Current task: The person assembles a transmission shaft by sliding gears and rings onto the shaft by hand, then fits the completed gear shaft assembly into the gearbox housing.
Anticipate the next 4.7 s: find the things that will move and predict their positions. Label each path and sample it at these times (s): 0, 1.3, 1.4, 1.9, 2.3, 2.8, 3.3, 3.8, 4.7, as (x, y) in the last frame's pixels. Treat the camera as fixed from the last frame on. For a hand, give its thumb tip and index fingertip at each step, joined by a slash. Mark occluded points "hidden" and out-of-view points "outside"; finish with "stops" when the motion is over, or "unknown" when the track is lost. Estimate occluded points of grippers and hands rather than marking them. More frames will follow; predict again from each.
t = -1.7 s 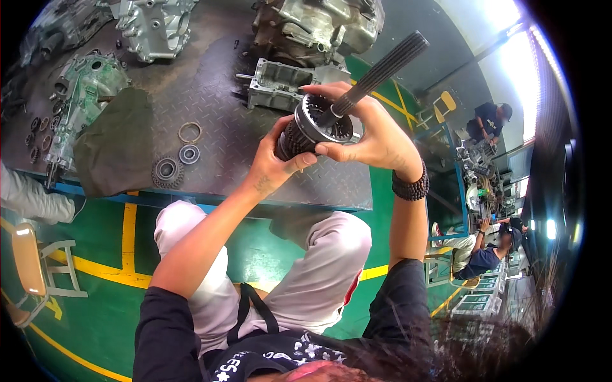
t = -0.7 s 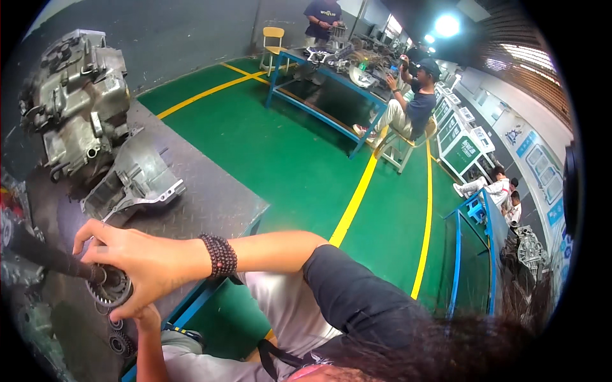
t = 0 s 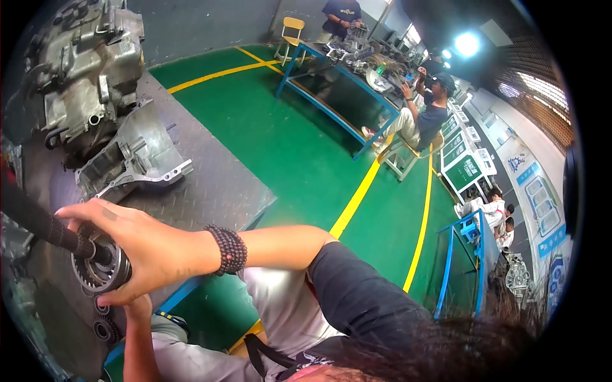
splined transmission shaft with gear stack: (100, 256) (57, 224) (59, 224) (61, 224) (62, 222) (68, 219) (57, 230) (59, 236) (46, 250)
steel synchronizer sleeve: (101, 265) (45, 233) (46, 234) (50, 234) (51, 234) (53, 236) (43, 256) (61, 237) (47, 251)
dark steel toothed gear: (105, 329) (105, 329) (105, 329) (105, 329) (105, 329) (105, 329) (105, 329) (105, 329) (61, 350)
left hand: (113, 273)/(105, 243) (60, 256)/(56, 214) (60, 255)/(58, 215) (63, 253)/(60, 215) (69, 251)/(60, 213) (82, 248)/(63, 212) (73, 260)/(56, 222) (79, 263)/(57, 231) (65, 274)/(47, 244)
right hand: (117, 302)/(61, 209) (51, 264)/(41, 205) (54, 265)/(40, 207) (54, 261)/(43, 208) (58, 257)/(42, 211) (61, 259)/(44, 215) (47, 275)/(32, 221) (52, 304)/(49, 294) (79, 329)/(60, 331)

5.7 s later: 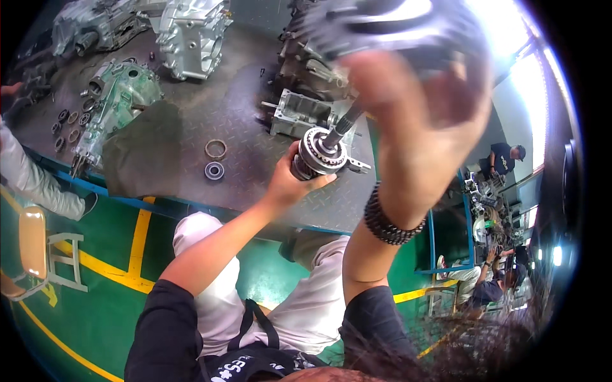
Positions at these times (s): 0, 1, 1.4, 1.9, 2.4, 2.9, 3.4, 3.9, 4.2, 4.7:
splined transmission shaft with gear stack: (324, 149) (327, 156) (323, 153) (318, 154) (327, 154) (333, 153) (337, 155) (332, 157) (326, 157) (317, 158)
steel synchronizer sleeve: (322, 151) (326, 160) (319, 157) (313, 156) (326, 155) (331, 157) (335, 158) (330, 159) (318, 164) (310, 163)
dark steel toothed gear: (392, 29) (390, 88) (335, 143) (331, 143) (377, 107) (452, 66) (442, 79) (370, 119) (336, 148) (327, 148)
left hand: (333, 176)/(319, 145) (337, 185)/(319, 153) (335, 182)/(321, 148) (330, 180)/(316, 146) (336, 182)/(320, 148) (340, 185)/(325, 151) (344, 184)/(329, 152) (340, 184)/(326, 151) (337, 185)/(322, 151) (330, 185)/(315, 147)
right hand: (375, 67)/(430, 7) (384, 97)/(419, 73) (323, 157)/(359, 113) (320, 165)/(341, 122) (362, 130)/(393, 88) (473, 85)/(449, 57) (453, 80)/(436, 45) (366, 151)/(377, 70) (329, 178)/(337, 103) (317, 174)/(325, 122)

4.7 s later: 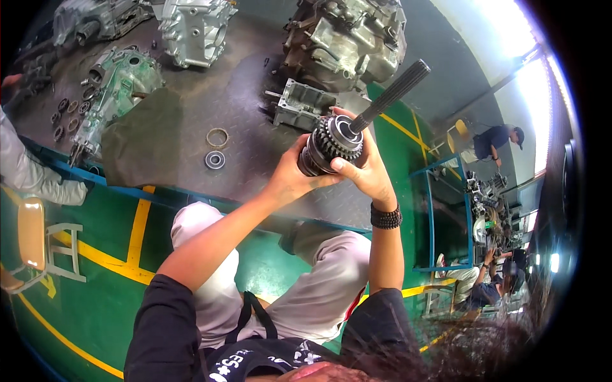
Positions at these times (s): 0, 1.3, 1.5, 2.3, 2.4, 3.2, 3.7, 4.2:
splined transmission shaft with gear stack: (326, 149) (327, 151) (325, 152) (316, 146) (316, 149) (337, 153) (339, 151) (324, 148)
steel synchronizer sleeve: (318, 155) (319, 156) (317, 156) (307, 150) (307, 153) (329, 162) (330, 159) (317, 156)
brass synchronizer ring: (217, 138) (217, 138) (217, 138) (217, 138) (217, 138) (202, 118) (187, 98) (409, 53)
left hand: (340, 178)/(325, 138) (339, 175)/(325, 138) (337, 176)/(323, 138) (324, 179)/(310, 137) (323, 179)/(309, 139) (340, 181)/(325, 141) (346, 185)/(331, 147) (338, 178)/(321, 143)
right hand: (328, 166)/(337, 111) (334, 165)/(343, 112) (330, 165)/(340, 113) (320, 259)/(322, 243) (269, 275)/(276, 264) (206, 145)/(211, 131) (172, 116)/(180, 99) (415, 73)/(428, 17)

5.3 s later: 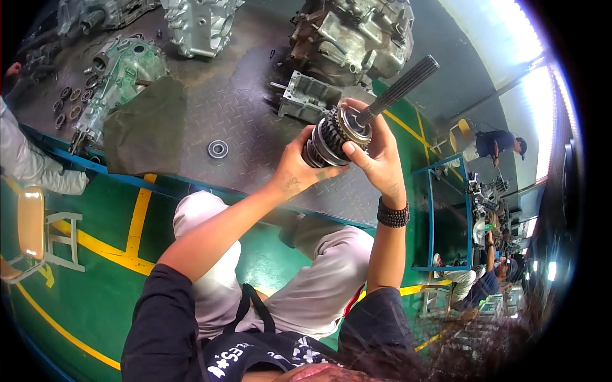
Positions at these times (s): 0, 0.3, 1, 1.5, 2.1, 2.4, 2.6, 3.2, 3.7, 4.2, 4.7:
splined transmission shaft with gear stack: (335, 138) (333, 138) (332, 135) (340, 142) (345, 143) (343, 145) (343, 143) (341, 139) (336, 137) (351, 140) (342, 147)
steel synchronizer sleeve: (326, 145) (324, 145) (322, 141) (332, 152) (337, 154) (334, 155) (335, 154) (332, 149) (328, 147) (335, 152) (335, 161)
dark steel toothed gear: (342, 133) (340, 133) (339, 131) (347, 136) (349, 139) (347, 140) (347, 138) (345, 134) (342, 133) (348, 135) (342, 147)
brass synchronizer ring: (353, 125) (351, 126) (355, 123) (354, 128) (350, 132) (347, 130) (349, 129) (347, 126) (347, 127) (348, 128) (333, 141)
small ball bearing: (218, 149) (218, 149) (218, 149) (266, 110) (420, 23) (430, 57) (423, 58) (356, 118) (355, 119) (353, 121) (337, 133)
aluminium gearbox housing half: (320, 99) (320, 99) (320, 99) (320, 99) (320, 99) (320, 99) (320, 99) (320, 99) (320, 99) (320, 99) (330, 112)
left hand: (346, 168)/(328, 131) (343, 169)/(327, 132) (329, 171)/(317, 129) (347, 174)/(334, 134) (350, 176)/(336, 139) (353, 178)/(337, 141) (353, 178)/(337, 141) (349, 172)/(335, 135) (350, 168)/(334, 133) (349, 181)/(330, 135) (352, 179)/(339, 139)
right hand: (343, 146)/(351, 101) (339, 146)/(350, 100) (210, 163)/(217, 145) (211, 163)/(215, 161) (440, 48)/(442, 29) (437, 55)/(446, 53) (432, 57)/(434, 57) (377, 124)/(372, 89) (348, 125)/(356, 105) (448, 66)/(410, 37) (350, 148)/(363, 143)

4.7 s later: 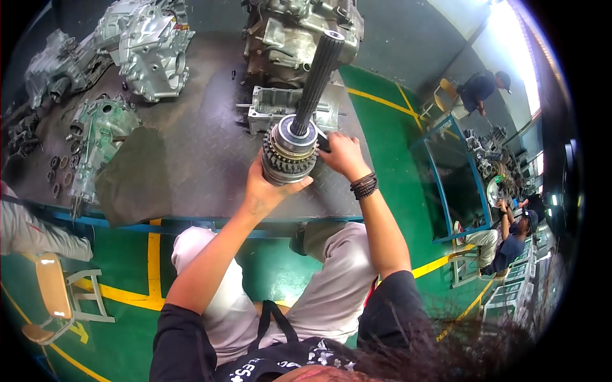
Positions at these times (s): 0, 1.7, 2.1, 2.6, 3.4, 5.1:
splined transmission shaft with gear stack: (290, 153) (301, 153) (293, 156) (275, 162) (351, 157) (297, 148)
steel synchronizer sleeve: (287, 169) (295, 170) (289, 172) (272, 177) hidden hidden
dark steel toothed gear: (290, 153) (302, 149) (294, 150) (275, 158) (348, 146) (297, 138)
brass synchronizer ring: (292, 144) (307, 139) (298, 139) (278, 147) hidden hidden
small ball bearing: (297, 134) (313, 130) (303, 130) (281, 140) hidden hidden
aluminium gearbox housing half: (292, 112) (299, 164) stops
left hand: (308, 183)/(286, 145) (310, 193)/(287, 146) (311, 193)/(298, 169) (297, 196)/(287, 167) (343, 190)/(338, 163) (293, 186)/(286, 161)
right hand: (313, 145)/(328, 134) (341, 98)/(324, 97) (324, 95)/(301, 90) (295, 110)/(299, 105) (372, 97)/(372, 100) (338, 98)/(323, 80)

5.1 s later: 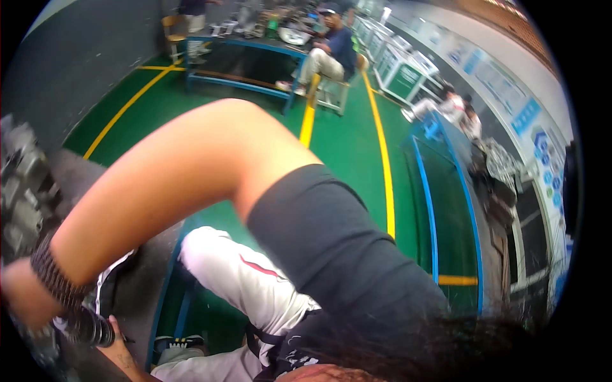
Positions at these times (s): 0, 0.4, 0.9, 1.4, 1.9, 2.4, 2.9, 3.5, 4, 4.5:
splined transmission shaft with gear stack: (84, 325) (120, 365) (136, 255) (85, 317) (89, 315) stops
steel synchronizer sleeve: hidden (131, 378) (133, 258) (85, 313) (88, 314) (88, 314) (87, 314) (88, 314) (89, 315) (89, 309)
dark steel toothed gear: (76, 323) (117, 361) (142, 242) (84, 304) (87, 304) (88, 305) (86, 305) (86, 304) (88, 305) (88, 299)
brass synchronizer ring: hidden hidden (149, 230) (84, 297) (86, 297) (88, 298) (86, 298) (86, 298) (88, 299) (88, 293)
small ball bearing: hidden (101, 341) (154, 222) (84, 293) (86, 292) (88, 294) (86, 294) (86, 294) (88, 294) (89, 290)
left hand: (118, 313)/(98, 303) outside/(126, 374) (125, 313)/(100, 280) (99, 351)/(77, 334) (106, 352)/(83, 335) (100, 345)/(84, 336) (80, 340)/(85, 335) (88, 343)/(86, 338) (90, 351)/(104, 360) (85, 349)/(97, 356)
right hand: (43, 314)/(33, 314) (92, 317)/(84, 309) (175, 187)/(157, 181) (87, 271)/(77, 268) (88, 274)/(75, 266) (73, 271)/(79, 264) (72, 274)/(74, 264) (74, 278)/(76, 263) (75, 272)/(88, 260) (80, 267)/(92, 256)

